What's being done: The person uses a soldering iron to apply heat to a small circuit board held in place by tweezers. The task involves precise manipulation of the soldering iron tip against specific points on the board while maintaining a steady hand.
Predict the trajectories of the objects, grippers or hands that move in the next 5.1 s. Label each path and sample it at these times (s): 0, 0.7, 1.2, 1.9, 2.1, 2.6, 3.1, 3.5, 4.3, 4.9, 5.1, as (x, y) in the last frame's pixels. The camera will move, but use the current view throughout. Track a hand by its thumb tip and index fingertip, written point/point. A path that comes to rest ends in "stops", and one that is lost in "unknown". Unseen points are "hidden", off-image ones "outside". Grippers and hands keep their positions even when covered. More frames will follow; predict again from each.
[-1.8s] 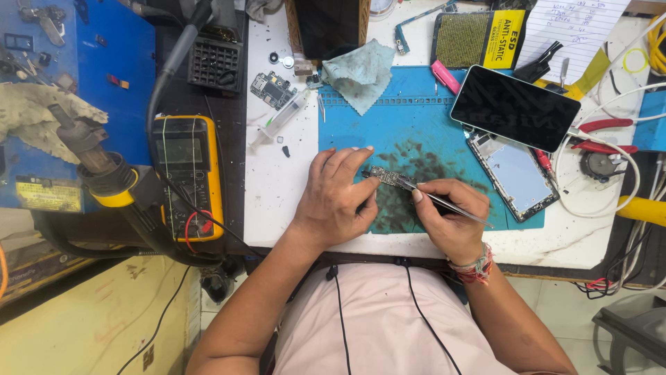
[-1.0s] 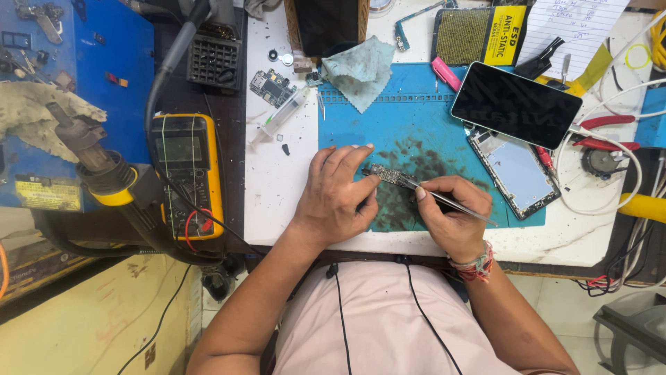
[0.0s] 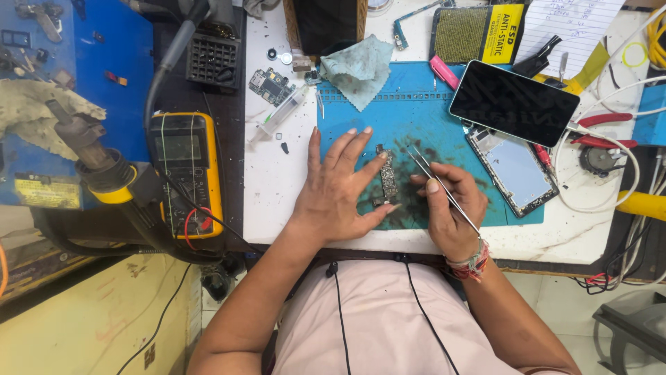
metal tweezers: (443, 190) (438, 199) (437, 198) (437, 198) (437, 199) (442, 200) (447, 200) (429, 158) (413, 161) (436, 167) (436, 167)
grey corded soldering iron: (180, 40) (180, 40) (180, 40) (180, 40) (180, 40) (180, 40) (180, 40) (180, 40) (362, 119) (483, 172) (472, 193)
left hand: (391, 208)/(384, 158) (386, 202)/(385, 162) (385, 201)/(384, 164) (384, 201)/(385, 163) (384, 201)/(385, 163) (385, 201)/(384, 164) (384, 201)/(383, 164) (334, 173)/(321, 146) (259, 180)/(256, 178) (395, 231)/(397, 214) (377, 203)/(363, 183)
right hand: (431, 180)/(433, 163) (416, 190)/(420, 183) (417, 189)/(421, 183) (416, 188)/(420, 184) (417, 188)/(422, 183) (420, 188)/(425, 185) (426, 185)/(432, 181) (445, 175)/(472, 157) (412, 197)/(424, 185) (464, 150)/(468, 148) (454, 184)/(457, 175)

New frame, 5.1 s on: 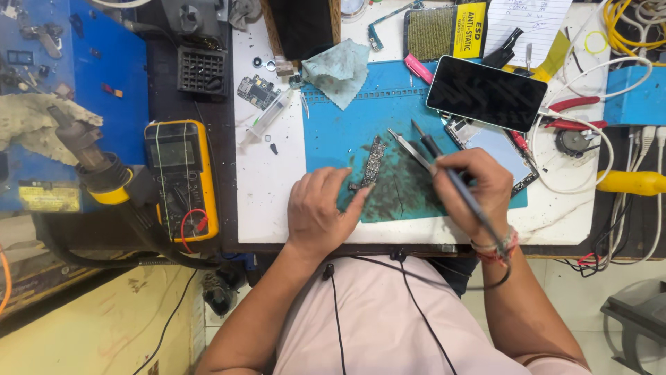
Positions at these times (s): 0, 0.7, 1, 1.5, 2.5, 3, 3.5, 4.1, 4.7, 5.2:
grey corded soldering iron: (454, 177) (497, 202) (446, 210) (427, 212) stops
left hand: (366, 193)/(352, 174) (368, 190)/(363, 166) (368, 187)/(360, 162) (367, 186)/(360, 165) stops
right hand: (438, 173)/(441, 163) (476, 170)/(477, 173) (422, 190)/(430, 183) (403, 195)/(412, 191) stops

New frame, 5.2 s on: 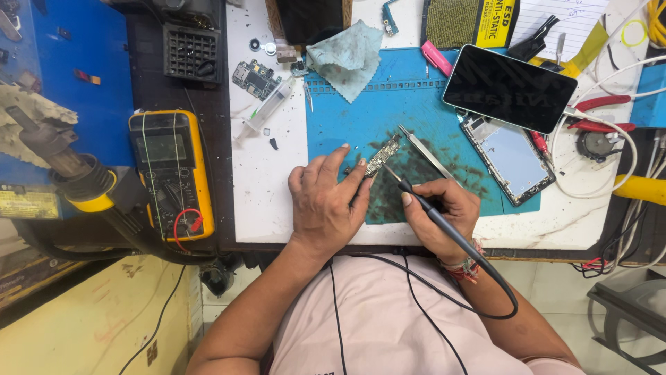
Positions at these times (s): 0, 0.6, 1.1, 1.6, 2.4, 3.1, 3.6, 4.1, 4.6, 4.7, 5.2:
grey corded soldering iron: (431, 210) (430, 210) (436, 211) (448, 208) (435, 210) stops
right hand: (408, 194)/(416, 190) (406, 194)/(415, 189) (415, 193)/(423, 188) (424, 196)/(429, 187) (406, 193)/(415, 187) stops

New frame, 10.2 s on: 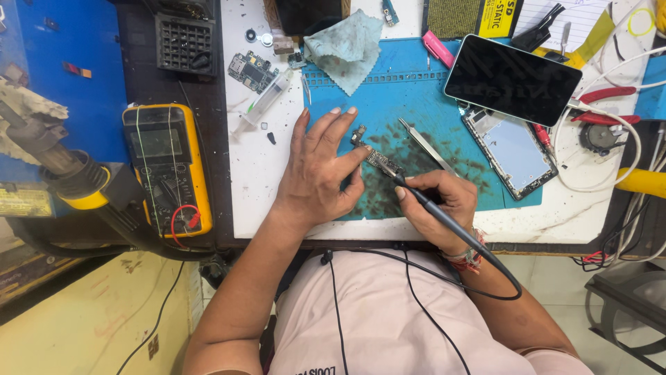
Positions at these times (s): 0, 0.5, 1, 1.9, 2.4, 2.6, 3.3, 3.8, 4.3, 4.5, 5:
left hand: (356, 173)/(365, 153) (357, 173)/(365, 153) (357, 173)/(365, 153) (366, 180)/(352, 165) stops

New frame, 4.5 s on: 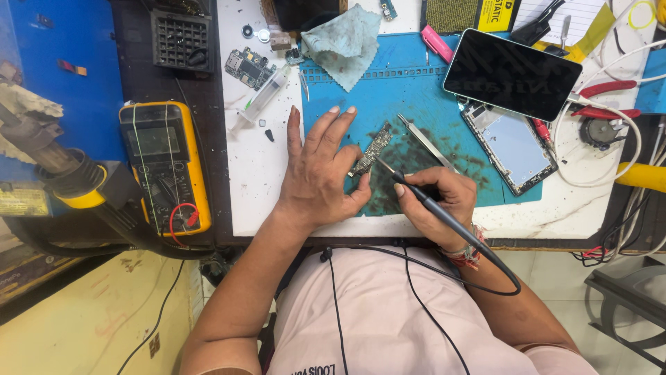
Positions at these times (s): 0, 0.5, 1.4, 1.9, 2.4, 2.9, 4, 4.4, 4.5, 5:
left hand: (366, 176)/(354, 161) (364, 176)/(354, 160) (365, 176)/(354, 160) (365, 176)/(353, 160) (365, 176)/(355, 161) (347, 192)/(341, 177) (388, 189)/(359, 129) stops

